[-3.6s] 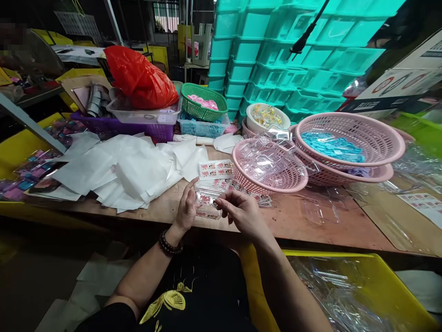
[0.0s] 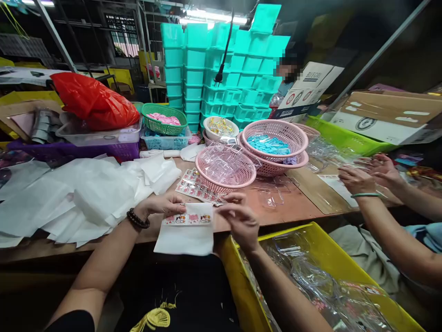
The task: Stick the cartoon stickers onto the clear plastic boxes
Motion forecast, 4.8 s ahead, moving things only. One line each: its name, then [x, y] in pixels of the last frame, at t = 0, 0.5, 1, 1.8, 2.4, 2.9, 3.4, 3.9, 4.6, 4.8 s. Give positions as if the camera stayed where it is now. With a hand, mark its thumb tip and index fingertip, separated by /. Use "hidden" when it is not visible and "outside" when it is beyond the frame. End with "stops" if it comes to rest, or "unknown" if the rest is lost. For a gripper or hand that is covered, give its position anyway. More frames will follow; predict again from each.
clear plastic box: hidden [231, 169] [215, 180] [188, 200] [195, 200] hidden hidden hidden hidden hidden
mostly used white sticker sheet: [185, 228] [167, 201] [167, 201] [167, 201] [167, 201] [174, 203] [182, 205] [186, 223] [178, 202] [183, 196]
left hand: [189, 211]/[179, 214] [198, 185]/[198, 180] unknown
right hand: [223, 203]/[220, 202] [240, 174]/[249, 154] [216, 214]/[216, 209] [190, 202]/[197, 204] [194, 203]/[206, 189] unknown

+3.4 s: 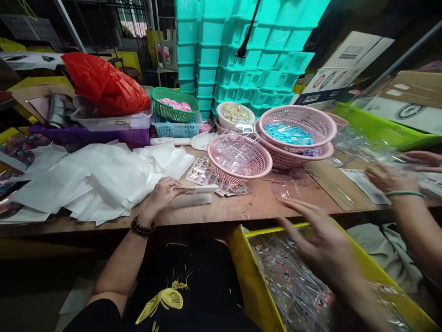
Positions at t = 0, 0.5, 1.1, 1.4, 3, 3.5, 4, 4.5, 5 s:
clear plastic box: hidden hidden hidden [249, 144] [199, 183] hidden hidden hidden hidden
mostly used white sticker sheet: [193, 195] [198, 212] [189, 192] [195, 185] [195, 185] [188, 180] [191, 186] [195, 188] [195, 200]
left hand: [185, 188]/[183, 191] [199, 195]/[199, 193] [182, 182]/[175, 175] [199, 186]/[190, 163] [203, 187]/[197, 177] [180, 179]/[178, 169] [179, 187]/[183, 188] [176, 200]/[182, 199] [187, 215]/[197, 190]
right hand: [248, 211]/[249, 194] [200, 190]/[202, 194] [237, 165]/[228, 141] [233, 166]/[241, 127] [205, 188]/[213, 193] unknown

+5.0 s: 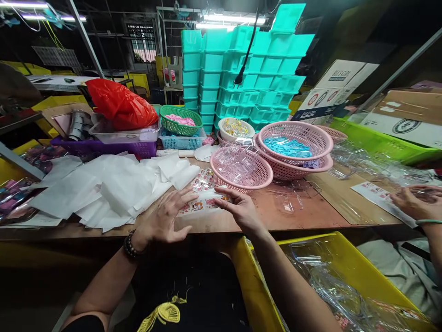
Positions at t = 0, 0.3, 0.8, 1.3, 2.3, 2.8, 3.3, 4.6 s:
clear plastic box: hidden hidden hidden hidden [226, 151] [201, 179] [202, 190] [219, 199]
mostly used white sticker sheet: [199, 207] [205, 210] [204, 228] [204, 232] [174, 196] [174, 196] [174, 196] [188, 194]
left hand: [191, 222]/[201, 198] [202, 211]/[201, 196] [202, 212]/[197, 218] [204, 215]/[198, 219] [200, 177]/[198, 172] [199, 181]/[195, 170] [198, 183]/[202, 177] [199, 205]/[187, 184]
right hand: [214, 200]/[213, 189] [210, 209]/[209, 198] [216, 209]/[219, 211] [216, 206]/[219, 210] [225, 158]/[228, 134] [231, 194]/[235, 185] [207, 194]/[215, 199] [218, 205]/[219, 197]

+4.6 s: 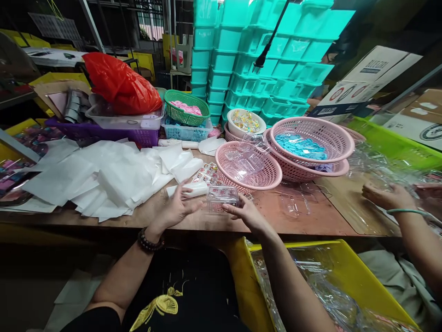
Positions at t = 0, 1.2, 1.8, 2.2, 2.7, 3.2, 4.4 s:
clear plastic box: [223, 198] hidden hidden [216, 201] [211, 197] [194, 206] [199, 199]
mostly used white sticker sheet: [190, 190] [191, 224] [190, 237] [127, 171] [128, 179] [128, 179] hidden
left hand: [200, 202]/[189, 179] [176, 215]/[172, 181] [191, 207]/[190, 206] [122, 160]/[117, 157] [200, 189]/[206, 191] unknown
right hand: [221, 204]/[222, 195] [204, 205]/[205, 203] [204, 203]/[202, 206] [223, 191]/[226, 176] [203, 201]/[224, 177] [194, 215]/[193, 203] [203, 197]/[215, 202]

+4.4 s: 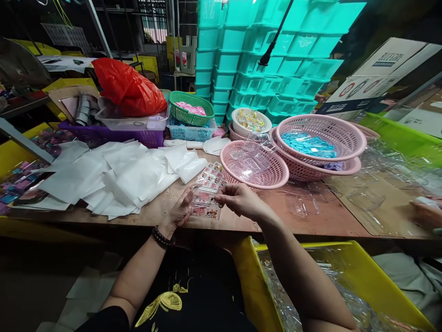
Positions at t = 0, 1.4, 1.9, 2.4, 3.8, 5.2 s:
clear plastic box: [205, 198] [267, 232] hidden hidden hidden hidden
full cartoon sticker sheet: [212, 175] [212, 175] [212, 175] [219, 180] [210, 222] [198, 205]
left hand: [194, 187]/[204, 182] [221, 210]/[222, 193] [223, 195]/[228, 194] [215, 188]/[219, 190] [217, 208]/[218, 210] [220, 174]/[217, 170]
right hand: [209, 196]/[221, 201] [264, 235]/[268, 220] unknown

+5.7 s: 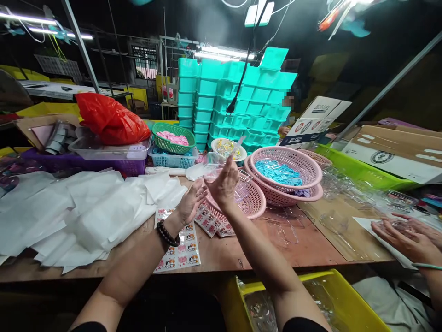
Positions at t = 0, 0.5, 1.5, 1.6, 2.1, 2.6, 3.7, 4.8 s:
clear plastic box: [213, 173] [187, 208] [178, 227] [179, 227] [180, 228] [179, 227] [197, 223] [173, 232]
full cartoon sticker sheet: [177, 243] [177, 243] [177, 243] [177, 243] [177, 243] [177, 243] [174, 238] [157, 276]
left hand: [201, 178]/[206, 181] [178, 192]/[193, 194] [171, 218]/[174, 215] [170, 215]/[176, 214] [169, 215]/[176, 214] [170, 215]/[176, 213] [168, 223]/[153, 210] [157, 257]/[161, 250]
right hand: [207, 174]/[229, 154] [180, 230]/[202, 210] [187, 223]/[194, 226] [184, 223]/[191, 226] [184, 221]/[192, 224] [184, 222]/[191, 225] [192, 221]/[201, 207] [169, 245]/[175, 250]

